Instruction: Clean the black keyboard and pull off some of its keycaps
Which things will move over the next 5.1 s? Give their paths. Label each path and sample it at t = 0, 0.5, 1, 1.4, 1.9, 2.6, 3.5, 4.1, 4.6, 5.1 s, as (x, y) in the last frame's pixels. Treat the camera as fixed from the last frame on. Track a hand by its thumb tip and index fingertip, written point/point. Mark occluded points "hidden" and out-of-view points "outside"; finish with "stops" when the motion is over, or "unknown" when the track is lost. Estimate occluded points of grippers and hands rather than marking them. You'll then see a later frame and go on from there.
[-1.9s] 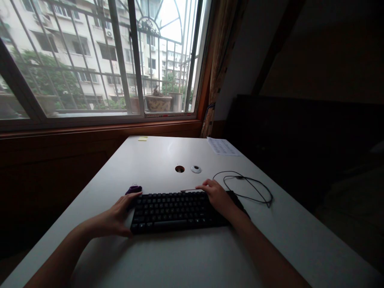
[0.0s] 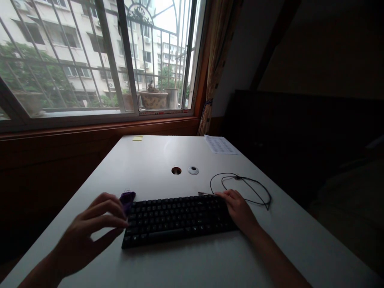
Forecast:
small toothbrush: (212, 194) (211, 196) (198, 194) (153, 195) (180, 195) (239, 191) (149, 202) (183, 201) (223, 199) (249, 199)
right hand: (226, 200)/(213, 194) (225, 201)/(214, 195) (212, 197)/(200, 193) (170, 195)/(156, 194) (197, 194)/(182, 194) (257, 197)/(242, 192) (167, 202)/(151, 204) (200, 203)/(185, 201) (243, 203)/(225, 199) (261, 205)/(248, 198)

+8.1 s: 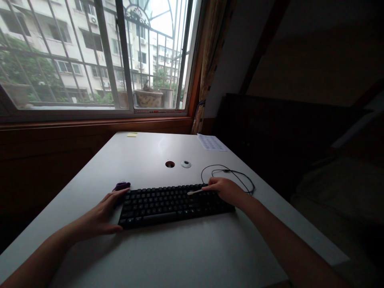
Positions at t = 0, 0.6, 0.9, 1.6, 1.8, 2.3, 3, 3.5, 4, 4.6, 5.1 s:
small toothbrush: (200, 190) (231, 190) (241, 191) (177, 189) (156, 189) (150, 188) (162, 189) (177, 188) (208, 186) (232, 182) (184, 177)
right hand: (217, 190)/(202, 189) (243, 193)/(232, 190) (252, 195)/(243, 192) (190, 191)/(178, 189) (173, 191)/(160, 188) (164, 188)/(151, 188) (177, 189)/(163, 189) (194, 190)/(179, 187) (223, 188)/(210, 186) (244, 186)/(235, 183) (192, 179)/(187, 178)

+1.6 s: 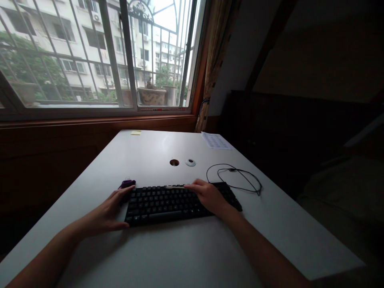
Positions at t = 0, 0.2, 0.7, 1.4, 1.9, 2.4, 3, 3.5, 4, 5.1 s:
small toothbrush: (182, 187) (161, 187) (155, 186) (167, 187) (182, 187) (213, 185) (239, 182) (189, 176) (148, 186) (155, 188)
left hand: (127, 222)/(132, 187) (127, 223)/(132, 187) (127, 223)/(132, 187) (127, 223)/(133, 188) (126, 222)/(132, 188) (126, 222)/(132, 189) (127, 220)/(132, 188) (126, 220)/(131, 186) (124, 199)/(125, 179) (129, 197)/(134, 187)
right hand: (195, 190)/(184, 187) (178, 189)/(165, 187) (169, 186)/(156, 186) (183, 188)/(168, 187) (200, 189)/(184, 186) (229, 188)/(216, 185) (251, 186)/(242, 182) (198, 178)/(192, 177) (158, 184)/(151, 184) (169, 188)/(157, 189)

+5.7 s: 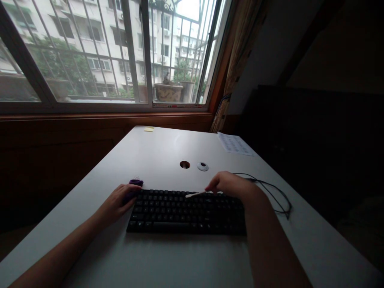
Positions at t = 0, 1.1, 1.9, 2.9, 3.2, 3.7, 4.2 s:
small toothbrush: (202, 193) (209, 192) (171, 192) (243, 200) (257, 196) (200, 194) (187, 194)
right hand: (210, 190)/(209, 194) (222, 188)/(213, 190) (189, 194)/(173, 192) (260, 206)/(248, 201) (275, 202)/(256, 196) (218, 200)/(202, 194) (207, 198)/(189, 194)

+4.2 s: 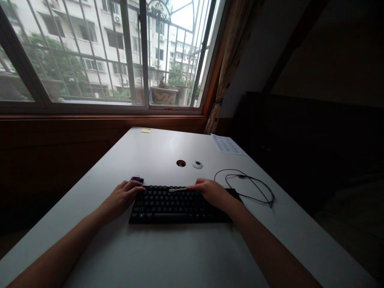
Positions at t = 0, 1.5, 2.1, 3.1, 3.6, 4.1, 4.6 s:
small toothbrush: (184, 189) (170, 192) (156, 194) (182, 195) (202, 196) (232, 197) (259, 200)
right hand: (202, 192)/(186, 188) (188, 194)/(173, 191) (176, 196)/(160, 192) (203, 199)/(184, 195) (224, 200)/(205, 196) (254, 202)/(235, 197) (287, 210)/(267, 200)

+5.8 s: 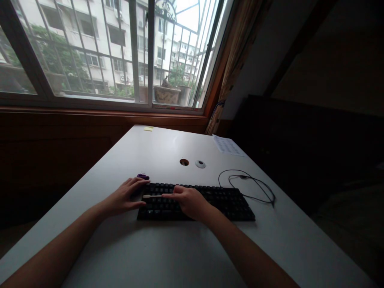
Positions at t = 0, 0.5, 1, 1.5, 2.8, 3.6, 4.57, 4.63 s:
small toothbrush: (159, 196) (177, 197) (215, 200) (237, 196) (172, 197) (226, 201) (259, 200) (264, 202)
right hand: (179, 199)/(162, 196) (198, 200)/(179, 197) (235, 204)/(217, 199) (257, 203)/(240, 196) (192, 199)/(175, 196) (247, 206)/(229, 200) (285, 210)/(266, 203) (287, 210)/(268, 202)

